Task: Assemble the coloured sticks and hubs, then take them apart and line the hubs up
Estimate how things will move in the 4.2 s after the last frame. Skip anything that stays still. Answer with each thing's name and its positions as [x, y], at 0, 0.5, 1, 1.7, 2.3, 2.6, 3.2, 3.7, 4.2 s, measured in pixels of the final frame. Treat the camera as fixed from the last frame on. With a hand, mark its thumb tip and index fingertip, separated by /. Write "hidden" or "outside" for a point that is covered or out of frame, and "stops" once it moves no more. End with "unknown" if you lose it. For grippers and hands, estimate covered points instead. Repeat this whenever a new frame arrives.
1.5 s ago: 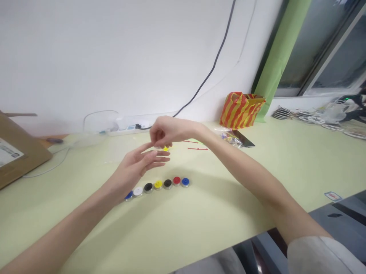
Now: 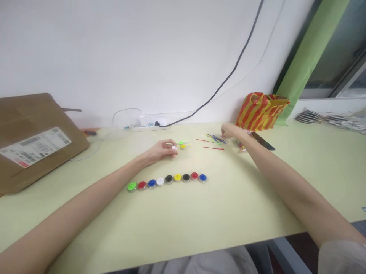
right hand: [224, 137]/[224, 136] [175, 147]/[175, 146] [171, 148]/[177, 146] [174, 147]/[176, 146] [179, 149]/[180, 146] [178, 150]/[182, 146] [178, 148]/[177, 144] [177, 150]/[175, 147] [176, 147]/[176, 148]

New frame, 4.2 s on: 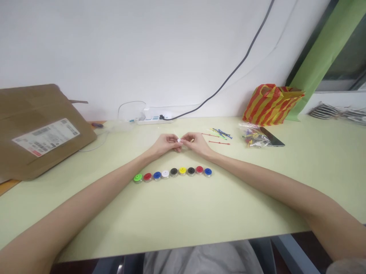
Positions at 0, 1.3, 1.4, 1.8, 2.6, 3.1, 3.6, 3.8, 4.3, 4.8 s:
white round hub: [180, 141] [188, 145] stops
blue round hub: [208, 172] [208, 172] [208, 172] [208, 172] [216, 168] [174, 136] [175, 135] [175, 136] stops
left hand: [184, 145]/[181, 144] [182, 145]/[182, 145] [183, 146]/[181, 145] [183, 146]/[182, 145] [181, 141]/[181, 141] [175, 131]/[178, 136] [177, 133]/[177, 136] [178, 135]/[176, 135] stops
right hand: [181, 141]/[181, 142] [190, 146]/[193, 148] [189, 145]/[193, 148] [189, 144]/[191, 147] [218, 167]/[217, 167] [179, 134]/[175, 135] [225, 132]/[227, 131] [223, 133]/[228, 134] [223, 136]/[225, 135] [224, 131]/[225, 131]

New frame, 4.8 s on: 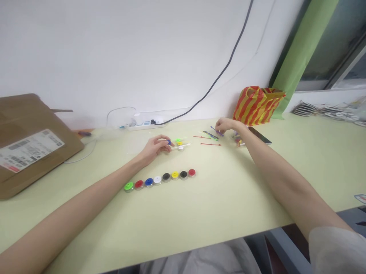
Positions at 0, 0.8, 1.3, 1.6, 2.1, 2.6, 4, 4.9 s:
blue round hub: [169, 142] [168, 141] [170, 142] [170, 145] [170, 145] [169, 144] [169, 135] [180, 137]
blue stick: [217, 131] [170, 142] [170, 145] [170, 146] [169, 148] [168, 147] [166, 133] [177, 137]
left hand: [170, 142]/[170, 141] [170, 143]/[173, 139] [171, 143]/[172, 142] [172, 143]/[173, 143] [172, 143]/[172, 144] [171, 144]/[172, 143] [168, 140]/[168, 138] [165, 140]/[163, 132]
right hand: [216, 133]/[217, 133] [170, 145]/[171, 142] [174, 142]/[173, 142] [172, 143]/[172, 143] [172, 145]/[172, 144] [170, 145]/[170, 143] [171, 137]/[171, 138] [181, 139]/[179, 138]

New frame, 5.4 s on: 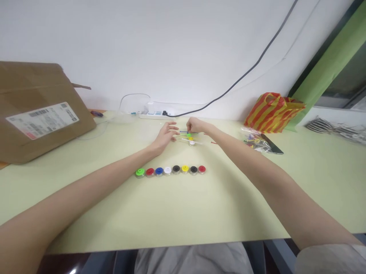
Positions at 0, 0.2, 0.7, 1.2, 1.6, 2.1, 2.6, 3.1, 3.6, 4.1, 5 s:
red round hub: [202, 169] [202, 169] [204, 169] [186, 145] [174, 131] [178, 132] [179, 135] [179, 136] [178, 138] [180, 138] [187, 131]
red stick: [214, 142] [214, 142] [214, 142] [214, 142] [214, 142] [203, 136] [193, 131] [181, 134] [178, 138] [179, 139] [187, 129]
left hand: [177, 132]/[176, 125] [177, 132]/[176, 125] [177, 134]/[178, 126] [181, 138]/[183, 130] [183, 132]/[182, 137] [185, 136]/[181, 140] [185, 140]/[185, 139] [184, 142]/[183, 142] [184, 142]/[184, 143] [185, 143]/[183, 144] [181, 135]/[182, 130]
right hand: [191, 133]/[188, 134] [197, 129]/[192, 130] [204, 170]/[205, 173] [182, 128]/[181, 130] [201, 137]/[198, 133] [219, 146]/[219, 143] [194, 135]/[193, 134] [182, 136]/[181, 135] [180, 137]/[182, 137] [179, 138]/[183, 139] [188, 129]/[189, 128]

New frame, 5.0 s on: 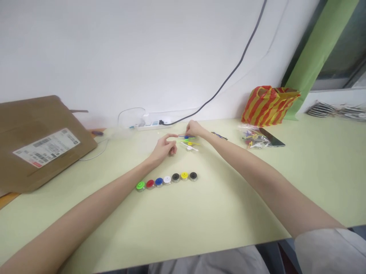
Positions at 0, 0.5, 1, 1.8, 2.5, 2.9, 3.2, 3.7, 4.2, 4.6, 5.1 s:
black round hub: [193, 176] [193, 176] [192, 175] [177, 141] [180, 141] [180, 142] stops
black stick: hidden hidden hidden hidden hidden [220, 135] [220, 135] [221, 135] [222, 135] [215, 119] [180, 138]
left hand: [178, 142]/[179, 137] [178, 142]/[179, 137] [178, 143]/[179, 137] [178, 136]/[179, 146] [182, 142]/[181, 142] [182, 142]/[182, 141] [183, 142]/[182, 142] [183, 143]/[182, 143] [184, 144]/[183, 143] [183, 144]/[180, 143] [184, 150]/[182, 145]
right hand: [186, 134]/[187, 133] [194, 125]/[192, 127] [192, 183]/[197, 180] [177, 143]/[179, 144] [220, 130]/[220, 131] [220, 136]/[222, 136] [221, 135]/[221, 135] [221, 135]/[220, 135] [221, 135]/[220, 135] [216, 120]/[214, 120] [186, 139]/[184, 141]

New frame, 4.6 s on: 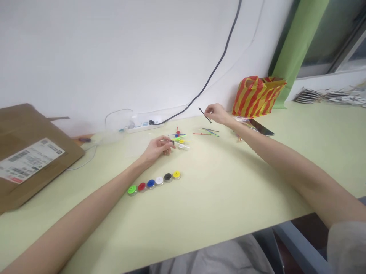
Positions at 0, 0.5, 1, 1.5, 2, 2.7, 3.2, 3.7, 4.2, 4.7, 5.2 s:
black stick: [205, 115] [170, 137] [168, 150] stops
left hand: [173, 144]/[171, 143] [175, 149]/[173, 144] [176, 153]/[173, 149] [176, 154]/[174, 150] [176, 154]/[175, 149] [176, 152]/[176, 147] stops
right hand: [206, 116]/[204, 116] [176, 138]/[175, 140] [174, 148]/[173, 151] stops

